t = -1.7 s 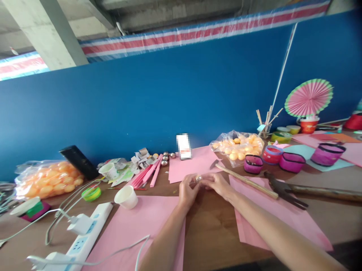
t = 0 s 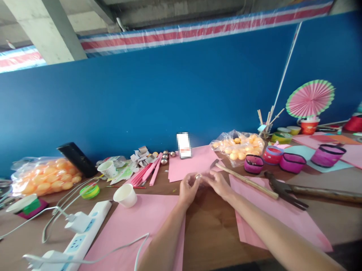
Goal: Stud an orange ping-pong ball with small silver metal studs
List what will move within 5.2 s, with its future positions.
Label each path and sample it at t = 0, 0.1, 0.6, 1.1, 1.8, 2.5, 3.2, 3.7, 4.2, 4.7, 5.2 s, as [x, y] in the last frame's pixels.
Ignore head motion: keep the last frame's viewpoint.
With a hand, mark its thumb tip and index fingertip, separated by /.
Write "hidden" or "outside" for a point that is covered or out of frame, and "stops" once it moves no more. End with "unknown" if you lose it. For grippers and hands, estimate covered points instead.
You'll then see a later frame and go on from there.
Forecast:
right hand: [203, 177]/[200, 175] [202, 179]/[199, 174] [202, 179]/[198, 175] [202, 179]/[198, 173] [200, 186]/[197, 175] [202, 181]/[200, 175] stops

